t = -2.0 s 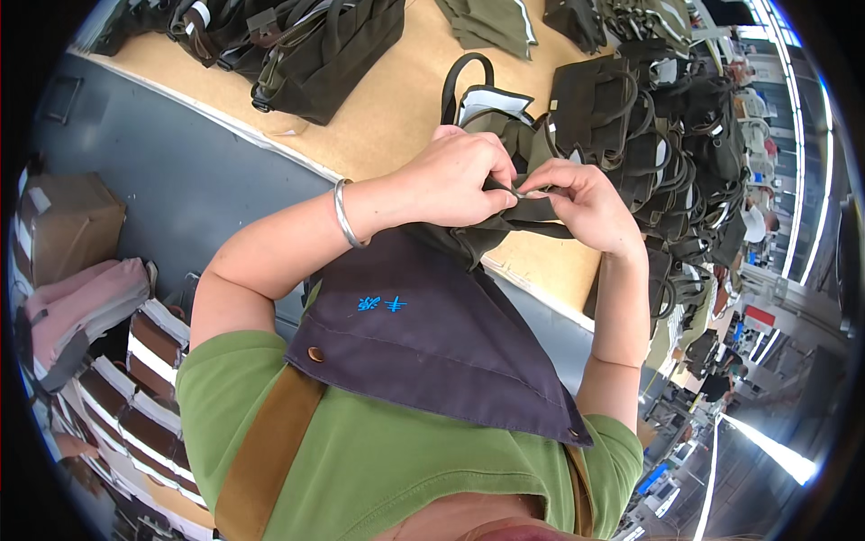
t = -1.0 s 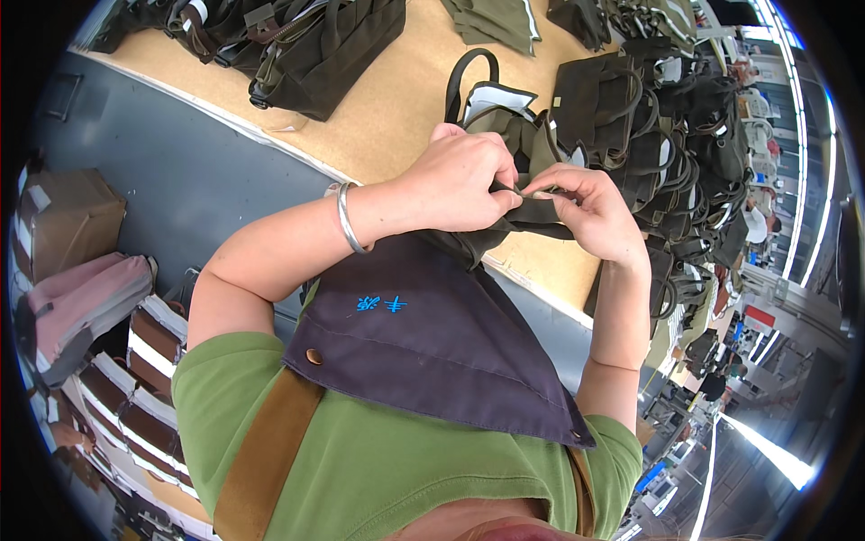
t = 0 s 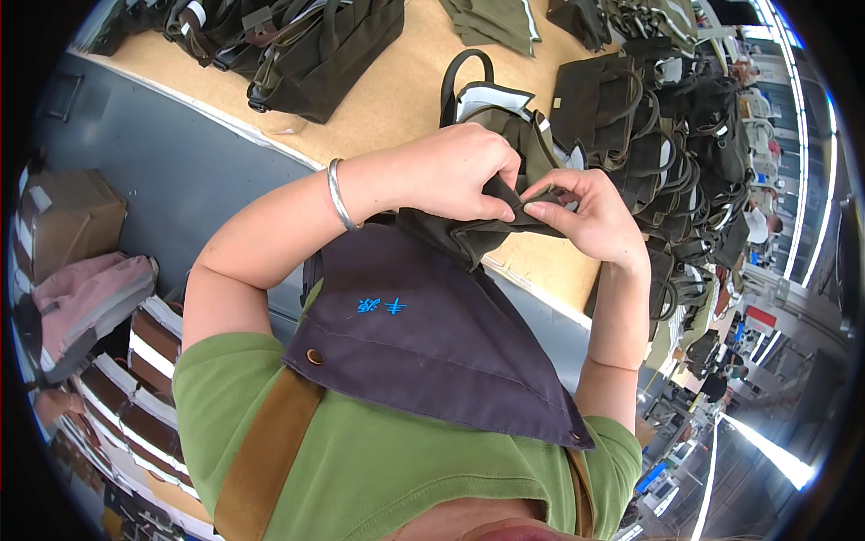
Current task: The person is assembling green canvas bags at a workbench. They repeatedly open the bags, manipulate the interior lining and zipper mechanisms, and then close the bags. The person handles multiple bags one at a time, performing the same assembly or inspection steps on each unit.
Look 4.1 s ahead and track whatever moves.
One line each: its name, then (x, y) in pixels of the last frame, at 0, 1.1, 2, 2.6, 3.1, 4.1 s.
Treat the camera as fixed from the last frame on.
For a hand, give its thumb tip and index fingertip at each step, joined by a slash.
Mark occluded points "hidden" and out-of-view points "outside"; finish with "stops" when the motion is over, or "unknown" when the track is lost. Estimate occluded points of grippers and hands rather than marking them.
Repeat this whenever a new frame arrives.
left hand: (501, 216)/(492, 191) (516, 194)/(512, 180) (524, 184)/(508, 179) (526, 180)/(507, 177) (531, 196)/(535, 168) (541, 205)/(532, 193)
right hand: (526, 211)/(524, 202) (537, 189)/(533, 174) (543, 183)/(539, 175) (544, 183)/(541, 176) (550, 184)/(550, 175) (554, 181)/(555, 172)

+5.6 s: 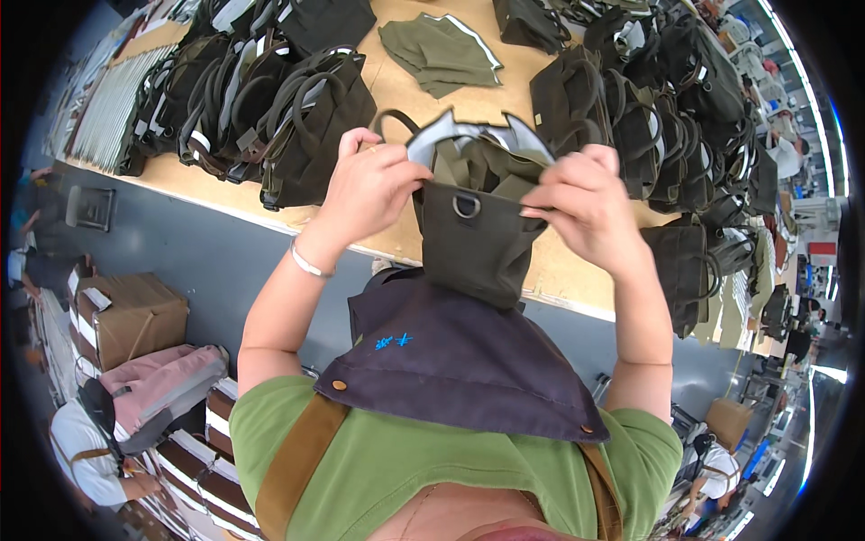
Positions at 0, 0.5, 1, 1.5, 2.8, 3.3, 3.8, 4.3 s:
dark olive canvas bag with lining: (480, 203) (493, 197) (492, 197) (484, 197) (486, 197) (479, 196) (481, 196) (498, 206)
left hand: (405, 185)/(423, 174) (471, 219)/(485, 217) (474, 206)/(479, 198) (451, 196)/(470, 200) (465, 221)/(469, 217) (456, 241)/(457, 246) (445, 245)/(452, 242) (496, 207)/(497, 193)
right hand: (530, 212)/(537, 200) (555, 232)/(553, 222) (500, 241)/(514, 220) (495, 239)/(505, 225) (497, 221)/(496, 215) (485, 217)/(494, 225) (481, 223)/(490, 225) (509, 207)/(511, 205)

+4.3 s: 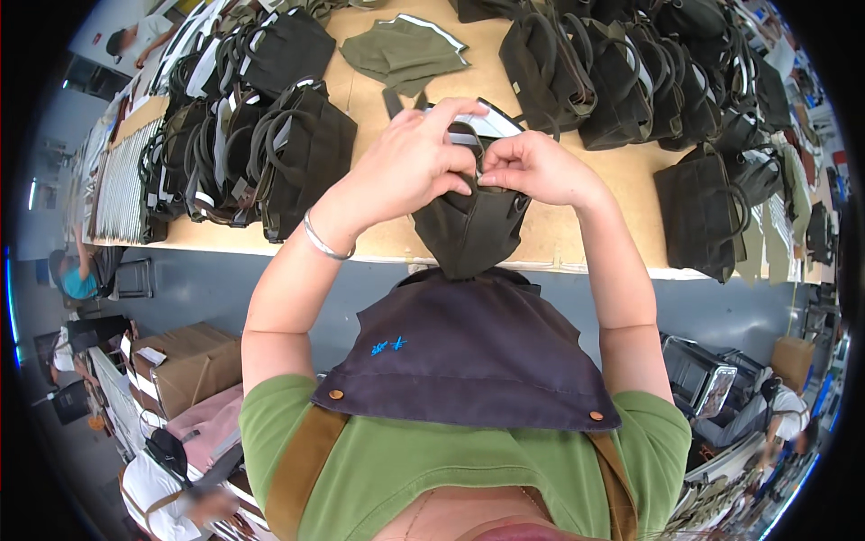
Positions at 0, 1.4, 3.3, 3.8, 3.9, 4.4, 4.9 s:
dark olive canvas bag with lining: (469, 188) (492, 201) (490, 208) stops
left hand: (465, 190)/(460, 176) (482, 192)/(475, 177) (471, 200)/(467, 186) (474, 205)/(470, 190) (476, 206)/(471, 192) (488, 188)/(475, 186) (489, 191)/(474, 187)
right hand: (484, 186)/(487, 183) (504, 174)/(506, 175) (507, 210)/(498, 208) (496, 218)/(499, 218) (493, 219)/(504, 222) (506, 194)/(502, 195) (504, 196)/(502, 202)

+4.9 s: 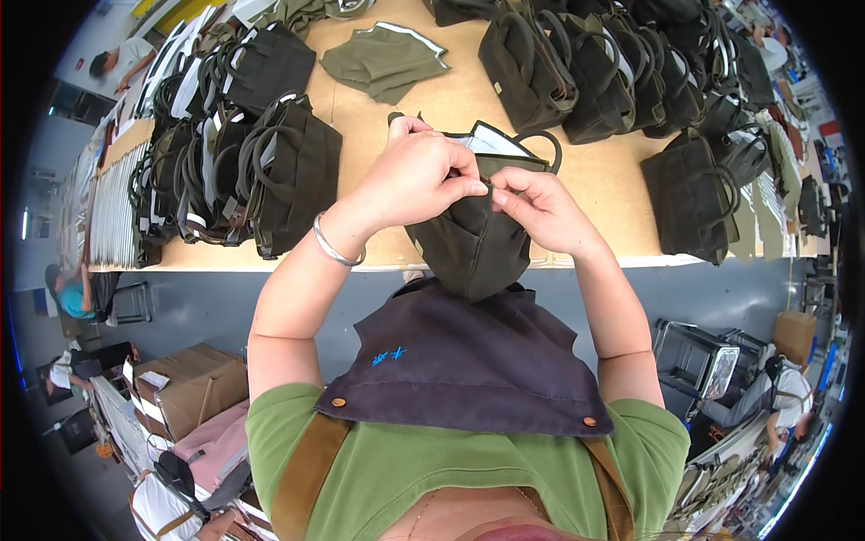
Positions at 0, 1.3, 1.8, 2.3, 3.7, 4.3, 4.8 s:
dark olive canvas bag with lining: (474, 208) (481, 209) (451, 211) (454, 211) (475, 179) (444, 193) (440, 194)
left hand: (477, 193)/(462, 190) (463, 201)/(463, 198) (421, 210)/(429, 193) (442, 230)/(442, 218) (421, 217)/(403, 184) (422, 187)/(397, 139) (365, 188)/(363, 179)
right hand: (492, 197)/(491, 203) (496, 220)/(504, 200) (484, 230)/(479, 204) (498, 219)/(484, 211) (547, 171)/(557, 161) (471, 175)/(460, 178) (564, 186)/(547, 191)

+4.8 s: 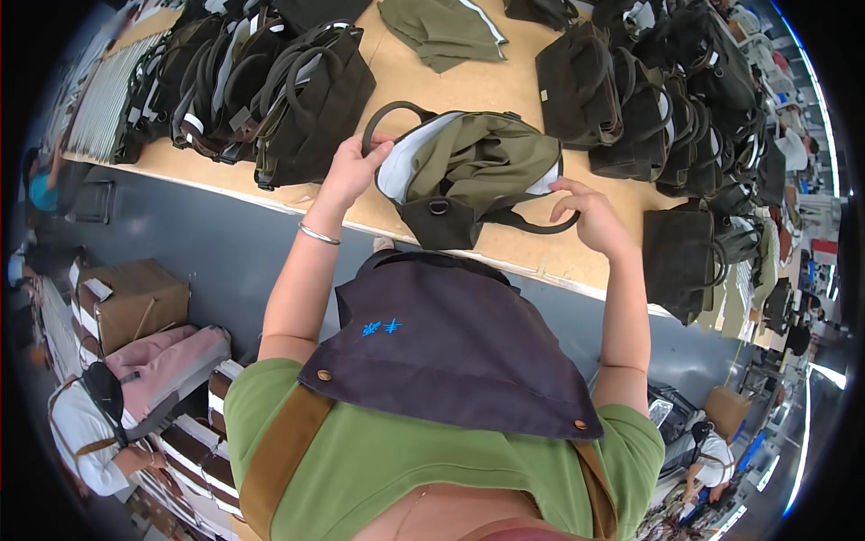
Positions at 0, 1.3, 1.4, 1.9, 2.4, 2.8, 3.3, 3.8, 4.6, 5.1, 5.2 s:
left hand: (390, 143)/(390, 133) (468, 184)/(484, 161) (457, 172)/(473, 152) (481, 241)/(486, 221) (479, 218)/(479, 203) (484, 200)/(474, 191) (496, 198)/(482, 191) (495, 199)/(480, 192) (490, 200)/(474, 194) (489, 204)/(474, 196) (486, 206)/(473, 195)
right hand: (584, 211)/(568, 210) (508, 189)/(502, 180) (500, 193)/(501, 188) (487, 170)/(487, 169) (496, 182)/(493, 182) (516, 171)/(511, 169) (527, 193)/(511, 184) (524, 189)/(517, 189) (521, 188)/(508, 191) (515, 206)/(508, 196) (514, 207)/(506, 197)

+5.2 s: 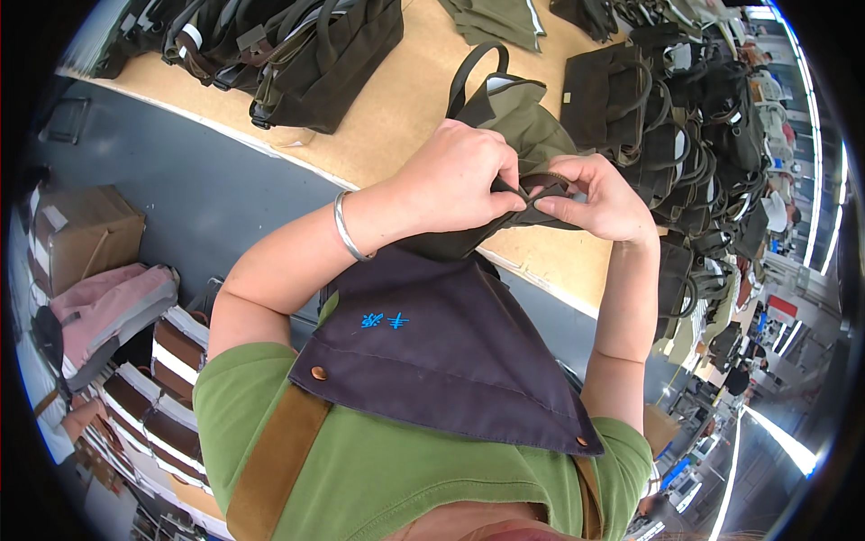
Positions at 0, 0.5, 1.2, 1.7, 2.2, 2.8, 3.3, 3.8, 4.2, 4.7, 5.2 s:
dark olive canvas bag with lining: (495, 170) (497, 172) (490, 166) (494, 168) (502, 167) (518, 157) (481, 146) (481, 144) (484, 141) (506, 144) (511, 155)
left hand: (512, 201)/(501, 186) (505, 207)/(500, 189) (528, 166)/(529, 159) (531, 169)/(531, 164) (526, 201)/(521, 192) (442, 138)/(458, 139) (474, 201)/(470, 183) (458, 192)/(465, 178) (442, 171)/(459, 173) (479, 179)/(480, 168) (480, 186)/(488, 169)
right hand: (538, 209)/(532, 196) (529, 205)/(527, 197) (541, 187)/(559, 176) (544, 184)/(557, 179) (548, 185)/(573, 171) (563, 208)/(575, 190) (542, 206)/(546, 197) (542, 192)/(553, 185) (485, 183)/(489, 172) (509, 166)/(511, 163) (512, 186)/(511, 178)

